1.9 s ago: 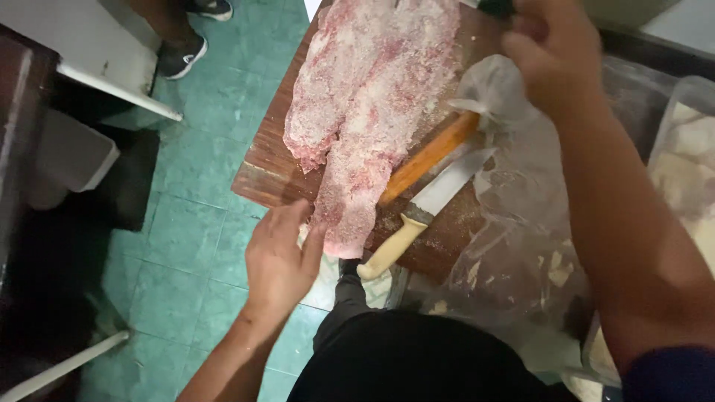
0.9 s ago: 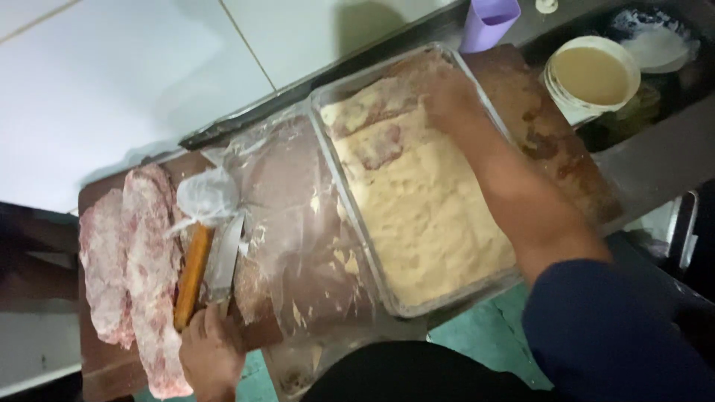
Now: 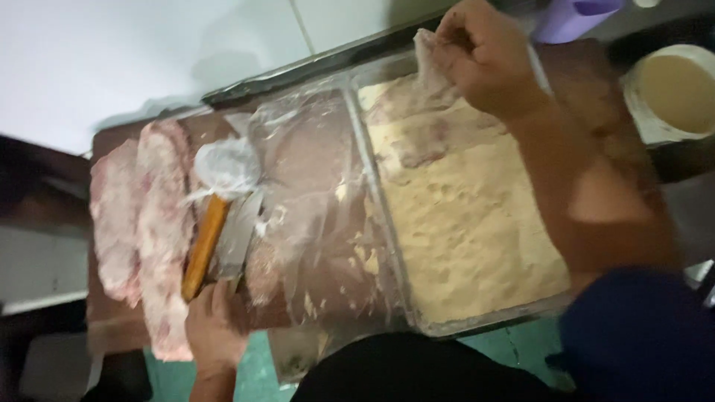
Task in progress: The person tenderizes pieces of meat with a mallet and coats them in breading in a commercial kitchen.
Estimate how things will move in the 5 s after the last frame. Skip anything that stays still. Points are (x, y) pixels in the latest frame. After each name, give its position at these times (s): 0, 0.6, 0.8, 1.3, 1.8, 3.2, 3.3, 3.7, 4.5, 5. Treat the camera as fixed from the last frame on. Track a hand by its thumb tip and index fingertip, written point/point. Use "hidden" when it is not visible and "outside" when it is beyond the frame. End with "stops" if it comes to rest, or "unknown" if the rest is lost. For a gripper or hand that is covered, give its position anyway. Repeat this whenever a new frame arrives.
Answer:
wooden-handled mallet with plastic-wrapped head: (220, 199) (220, 199) (221, 200) (208, 155) (266, 88) (290, 154) (282, 173) (294, 200) (273, 82) (216, 153)
floured pink meat slice: (431, 67) (320, 200) (311, 174) (312, 137) stops
left hand: (243, 296)/(226, 278) (223, 249)/(201, 231) (228, 226)/(203, 199) (223, 183)/(217, 163) (282, 116)/(277, 111) (298, 195)/(285, 184) (295, 196)/(282, 184) (288, 213)/(281, 196) (281, 114)/(276, 110) (227, 174)/(216, 162)
right hand: (437, 45)/(450, 45) (309, 152)/(312, 148) (290, 130)/(289, 127) (322, 219)/(319, 175) (325, 236)/(323, 189) (323, 245)/(329, 209) (323, 240)/(330, 212) (325, 236)/(332, 222) (322, 246)/(328, 204) (331, 217)/(330, 196)

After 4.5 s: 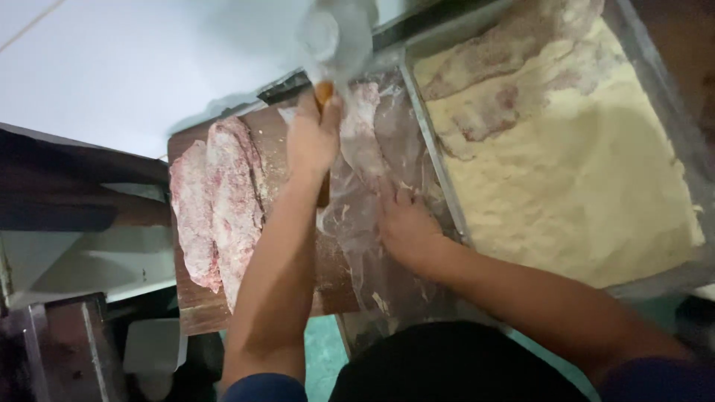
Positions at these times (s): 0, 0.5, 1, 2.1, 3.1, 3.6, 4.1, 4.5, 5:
wooden-handled mallet with plastic-wrapped head: (326, 78) (279, 154) (244, 211) (246, 219) (246, 212) (247, 214) (247, 222) (245, 223) (244, 227)
broad breaded meat slice: hidden hidden hidden (531, 26) (554, 17) (557, 14) (500, 41) (413, 146) (389, 223)
tapered breaded meat slice: (492, 56) (492, 56) (484, 61) (527, 70) stops
left hand: (337, 109)/(330, 106) (290, 173)/(278, 163) (258, 234)/(228, 221) (262, 237)/(231, 225) (260, 231)/(229, 225) (262, 233)/(230, 218) (263, 241)/(231, 228) (261, 242)/(226, 230) (259, 240)/(225, 228)
right hand: (383, 239)/(385, 197) (394, 209)/(390, 188) (509, 49)/(519, 34) (559, 41)/(562, 24) outside (586, 1)/outside (518, 5)/outside (409, 122)/(404, 107) (407, 264)/(396, 257)

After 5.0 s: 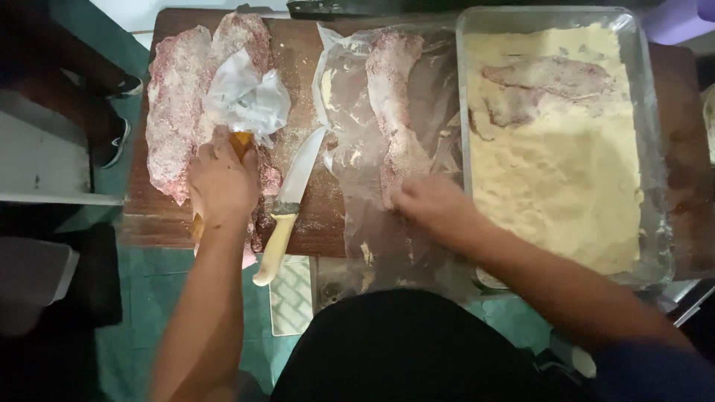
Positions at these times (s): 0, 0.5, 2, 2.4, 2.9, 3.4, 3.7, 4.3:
broad breaded meat slice: (404, 168) (407, 182) (403, 178) (404, 178) (405, 178) (405, 179) (407, 179) (388, 188)
left hand: (251, 154)/(215, 128) (249, 151)/(224, 136) (250, 152)/(224, 141) (251, 151)/(223, 138) (250, 152)/(218, 130) (253, 150)/(223, 126) (251, 152)/(219, 128) (390, 213)/(388, 201)
right hand: (410, 213)/(403, 203) (415, 125)/(407, 118) (396, 131)/(399, 121) (402, 133)/(403, 122) (400, 131)/(401, 117) (398, 134)/(399, 124) (399, 129)/(401, 129) (399, 174)/(400, 163)

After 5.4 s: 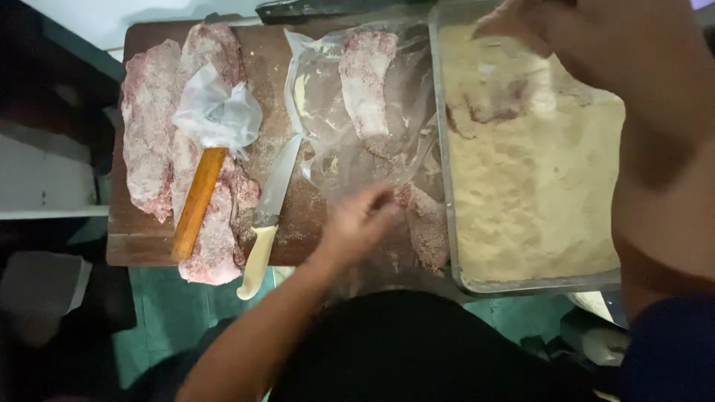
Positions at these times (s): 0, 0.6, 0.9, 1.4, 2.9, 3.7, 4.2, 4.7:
wooden-handled mallet with plastic-wrapped head: (213, 151) (213, 151) (213, 151) (213, 151) (213, 151) (220, 144) (278, 110) (347, 108)
tapered breaded meat slice: hidden (356, 161) (363, 185) (369, 147) (372, 171) (375, 163) (392, 179) (392, 179)
left hand: (400, 213)/(395, 193) (340, 111)/(345, 111) (358, 153)/(355, 129) (360, 96)/(354, 81) (350, 107)/(349, 90) (238, 153)/(212, 133) (296, 146)/(282, 116) (353, 129)/(345, 127)

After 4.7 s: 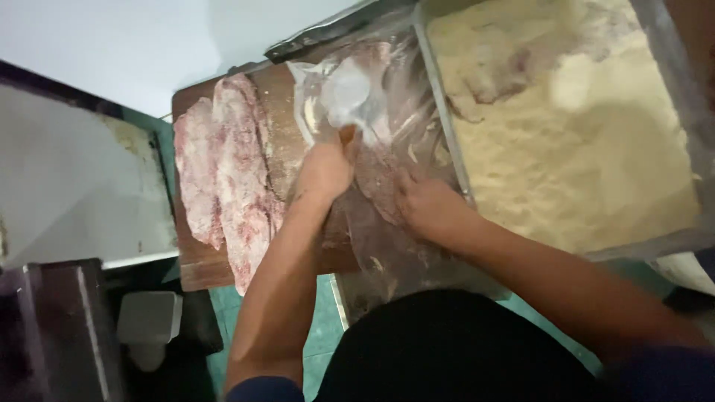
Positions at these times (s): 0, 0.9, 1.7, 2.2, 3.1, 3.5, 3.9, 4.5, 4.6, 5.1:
wooden-handled mallet with plastic-wrapped head: (350, 121) (371, 154) (332, 104) (353, 129) (368, 215) (218, 194) stops
broad breaded meat slice: (452, 213) (452, 213) (452, 213) (452, 213) (452, 213) (439, 162) (511, 27) outside stops
small thin floured meat slice: (497, 77) (497, 77) (497, 77) (497, 77) (497, 77) (497, 77) (497, 72) (497, 66) (501, 70) (522, 24)
left hand: (355, 140)/(349, 138) (374, 165)/(358, 156) (346, 130)/(337, 121) (351, 151)/(340, 132) (368, 232)/(354, 223) (237, 212)/(213, 208) (241, 212)/(222, 215) stops
right hand: (415, 214)/(411, 192) (406, 251)/(395, 222) (414, 260)/(403, 231) (412, 259)/(400, 226) (412, 267)/(402, 248) (417, 193)/(411, 183) outside (543, 53)/(550, 41) (551, 48)/(554, 38) outside

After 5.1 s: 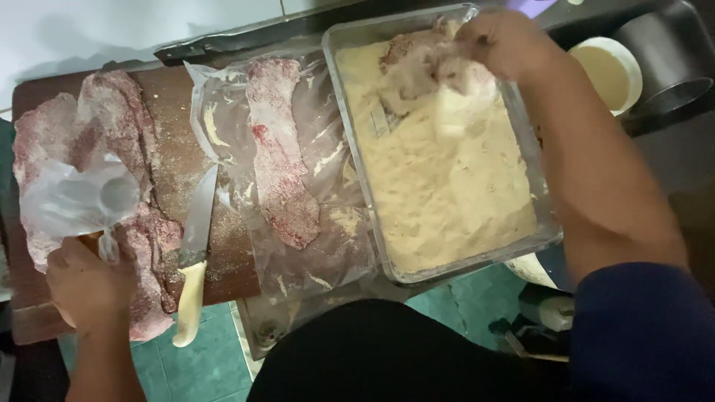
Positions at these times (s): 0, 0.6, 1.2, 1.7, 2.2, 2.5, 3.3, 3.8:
wooden-handled mallet with plastic-wrapped head: (89, 229) (91, 228) (75, 250) (73, 254) (49, 280) stops
small thin floured meat slice: (416, 76) (416, 90) (410, 61) (400, 141) (323, 239) (298, 237) (304, 223) (300, 222)
irregular flour-covered meat slice: (467, 76) (458, 142) stops
left hand: (121, 246)/(87, 257) (120, 243)/(88, 255) (114, 260)/(70, 269) (118, 257)/(70, 261) (284, 262)/(249, 223) (284, 261)/(277, 249) (317, 298)/(315, 282) (316, 301)/(314, 280)
right hand: (464, 55)/(459, 42) (460, 81)/(460, 61) (438, 56)/(447, 55) (413, 121)/(397, 101) (330, 224)/(314, 212) (310, 226)/(285, 218) (314, 170)/(309, 172) (287, 163)/(280, 163)

